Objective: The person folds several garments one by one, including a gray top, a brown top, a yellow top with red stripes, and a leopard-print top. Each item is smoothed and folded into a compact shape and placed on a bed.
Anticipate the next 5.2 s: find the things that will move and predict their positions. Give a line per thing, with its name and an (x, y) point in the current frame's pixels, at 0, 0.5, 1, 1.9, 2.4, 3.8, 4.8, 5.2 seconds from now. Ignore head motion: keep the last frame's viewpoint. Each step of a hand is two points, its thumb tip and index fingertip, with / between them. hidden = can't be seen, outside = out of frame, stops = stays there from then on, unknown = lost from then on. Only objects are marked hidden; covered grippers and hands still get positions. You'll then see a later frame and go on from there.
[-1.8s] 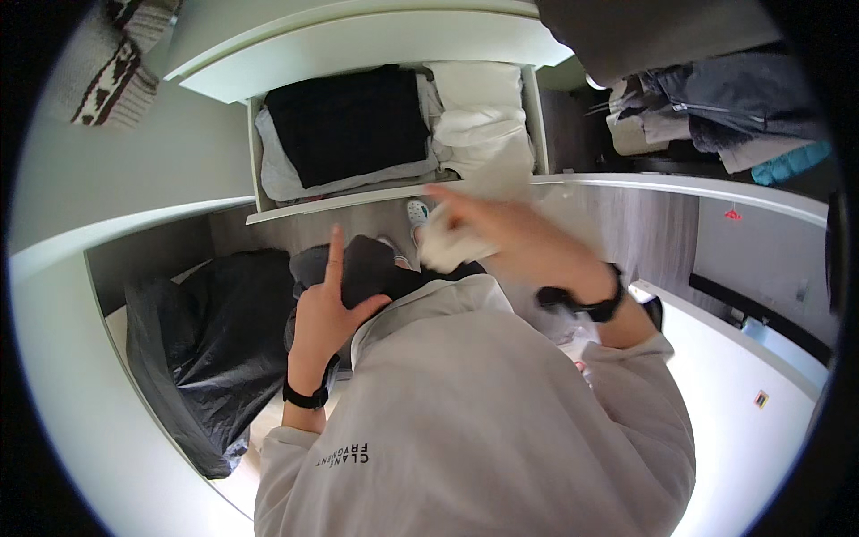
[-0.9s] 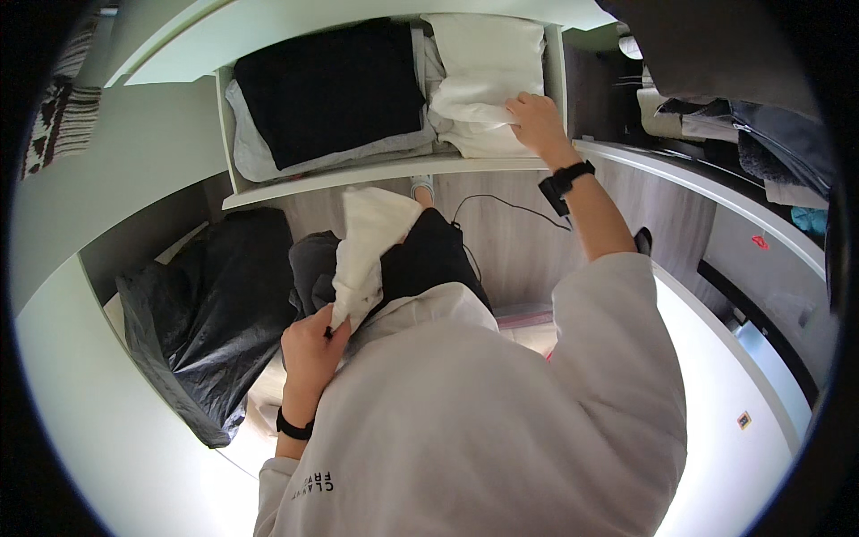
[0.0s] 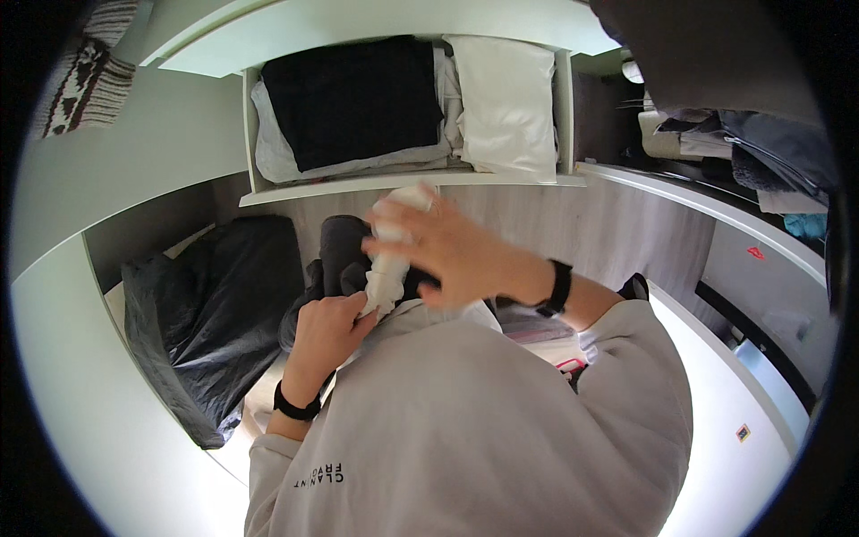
cream folded garment: (393, 248) (470, 201) (513, 101) (503, 121) (497, 101) (497, 86) stops
dark gray folded garment: (336, 262) (338, 268) (317, 303) (342, 290) (330, 277) (196, 308) (383, 111) (386, 110)
black folded garment: (353, 102) (353, 102) (353, 102) (353, 102) (353, 102) (373, 63) (569, 182) (519, 104)
left hand: (376, 312)/(355, 319) (357, 311)/(310, 263) (314, 309)/(282, 287) (315, 321)/(320, 325) (310, 311)/(317, 310) (155, 341)/(168, 312) (299, 118)/(285, 125) (312, 143)/(298, 120)
right hand: (425, 276)/(387, 245) (531, 160)/(511, 133) (527, 162)/(517, 144) (527, 90)/(523, 65) (504, 82)/(524, 45) (416, 84)/(405, 46) (603, 251)/(618, 194) (531, 162)/(564, 100)

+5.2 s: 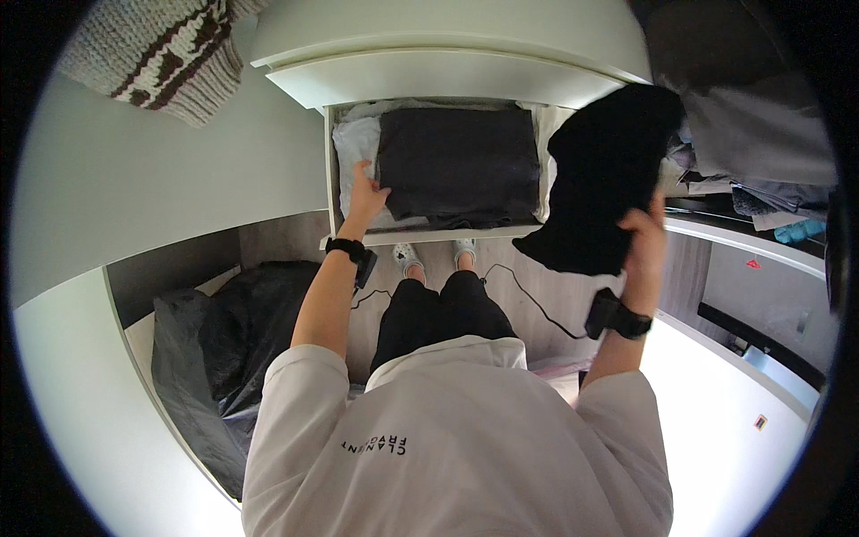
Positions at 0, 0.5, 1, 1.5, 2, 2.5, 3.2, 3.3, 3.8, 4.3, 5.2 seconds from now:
black folded garment: (604, 177) (451, 155) (452, 160) (453, 154) (453, 154) hidden hidden hidden hidden hidden hidden
gray Arizona State T-shirt: hidden hidden hidden hidden hidden (592, 439) (592, 439) (592, 439) (598, 440) (594, 446) (616, 478)
left hand: (385, 193)/(370, 169) (371, 174)/(365, 153) (406, 133)/(392, 105) (376, 186)/(359, 164) (472, 370)/(468, 366) (565, 440)/(561, 437) (617, 354)/(615, 349) (615, 363)/(613, 357) (605, 416)/(603, 412) (597, 419)/(595, 415) (630, 469)/(625, 469)
right hand: (620, 223)/(635, 175) (404, 210)/(398, 176) (484, 208)/(470, 152) (491, 198)/(479, 150) (528, 358)/(510, 349) outside (576, 511)/(577, 511) (571, 495)/(571, 494) (591, 434)/(589, 441) (586, 453)/(583, 454) (596, 486)/(599, 483)

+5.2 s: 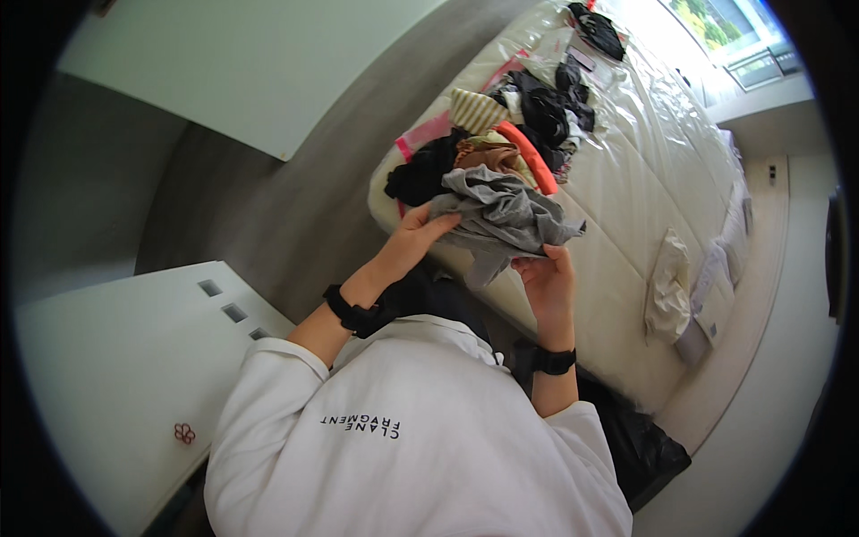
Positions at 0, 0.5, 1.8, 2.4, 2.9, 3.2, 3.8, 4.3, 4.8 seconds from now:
gray Arizona State T-shirt: (499, 219) (283, 278) (222, 345) (216, 315) (222, 338) (229, 356) (223, 349) (209, 322) (219, 303)
left hand: (454, 221)/(466, 211) (189, 301)/(204, 275) (180, 333)/(181, 315) (176, 331)/(179, 326) (217, 394)/(208, 364) (220, 404)/(211, 381) (183, 378)/(182, 374) (150, 335)/(146, 330) (174, 325)/(174, 319)
right hand: (545, 247)/(534, 228) (365, 310)/(354, 299) (179, 317)/(190, 301) (247, 278)/(238, 264) (222, 248)/(216, 242) (209, 251)/(197, 249) (207, 283)/(228, 275) (196, 240)/(218, 225) (195, 238)/(205, 229)

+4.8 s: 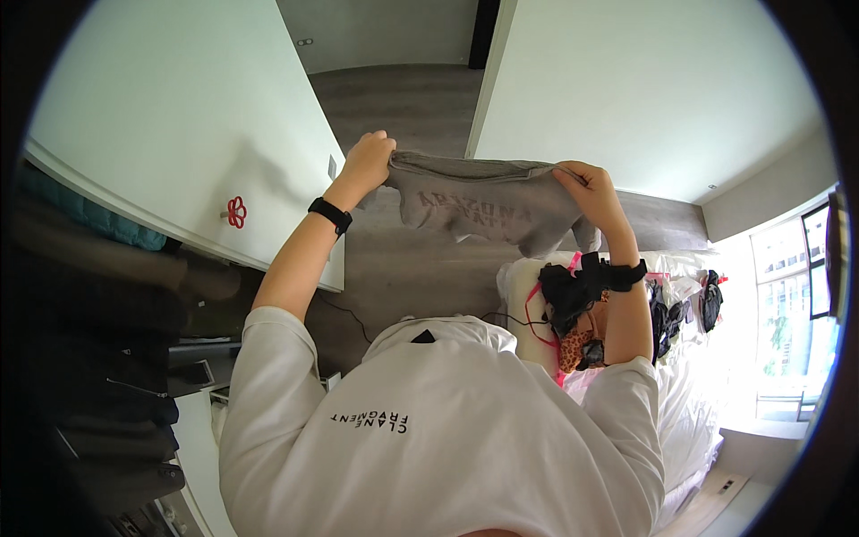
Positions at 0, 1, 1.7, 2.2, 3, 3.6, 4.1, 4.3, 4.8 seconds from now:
gray Arizona State T-shirt: (476, 205) (479, 234) (471, 221) (485, 213) (603, 281) (730, 303) (645, 342) (629, 343) (616, 337)
left hand: (382, 158)/(389, 156) (402, 199)/(400, 199) (498, 162)/(499, 176) (494, 178)/(492, 154) (562, 231)/(579, 225) (742, 198)/(753, 199) (604, 270)/(609, 281) (602, 283)/(605, 291) (605, 324)/(596, 298)
right hand: (559, 173)/(560, 177) (575, 198)/(575, 211) (496, 161)/(489, 155) (503, 179)/(509, 171) (647, 275)/(654, 283) (759, 329)/(766, 330) (605, 391)/(613, 384) (597, 383)/(603, 377) (604, 368)/(601, 381)

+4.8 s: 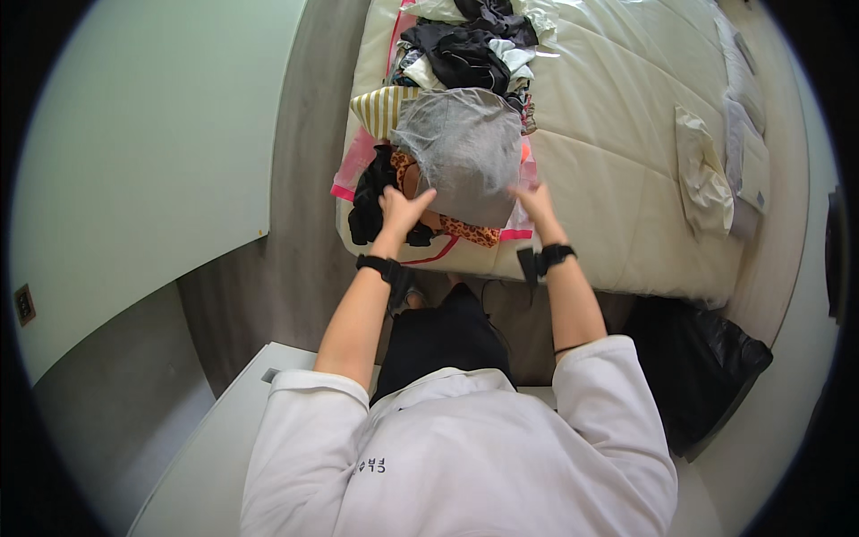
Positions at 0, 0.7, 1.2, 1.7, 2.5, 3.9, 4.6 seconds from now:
gray Arizona State T-shirt: (464, 153) (451, 168) (360, 368) (450, 453) (532, 520) hidden hidden
left hand: (431, 190)/(394, 183) (447, 182)/(458, 171) (426, 450)/(385, 421) (479, 486)/(467, 479) (560, 517)/(555, 514) (407, 419)/(404, 414) (301, 344)/(301, 337)
right hand: (507, 184)/(527, 180) (510, 209)/(499, 189) (430, 324)/(398, 325) (422, 406)/(423, 405) (504, 516)/(492, 518) (454, 505)/(440, 501) (322, 389)/(320, 374)

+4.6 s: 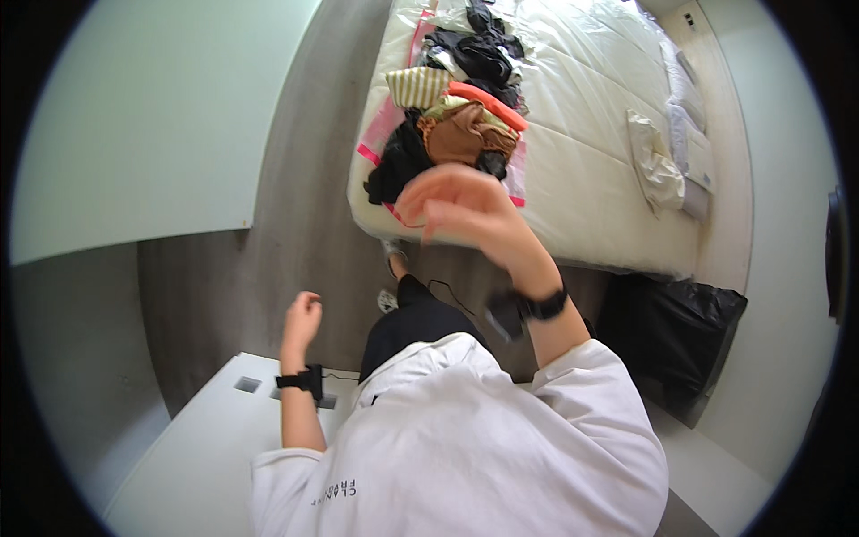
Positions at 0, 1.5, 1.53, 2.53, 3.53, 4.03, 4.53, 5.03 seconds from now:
brown top: (466, 137) (297, 118) (292, 127) (247, 79) outside outside outside outside
left hand: (315, 306)/(314, 299) (263, 104)/(272, 95) (246, 111)/(259, 105) (221, 54)/(239, 52) outside outside outside outside
right hand: (448, 226)/(436, 220) (340, 43)/(329, 46) (322, 56)/(319, 57) (231, 37)/(235, 39) outside outside outside outside

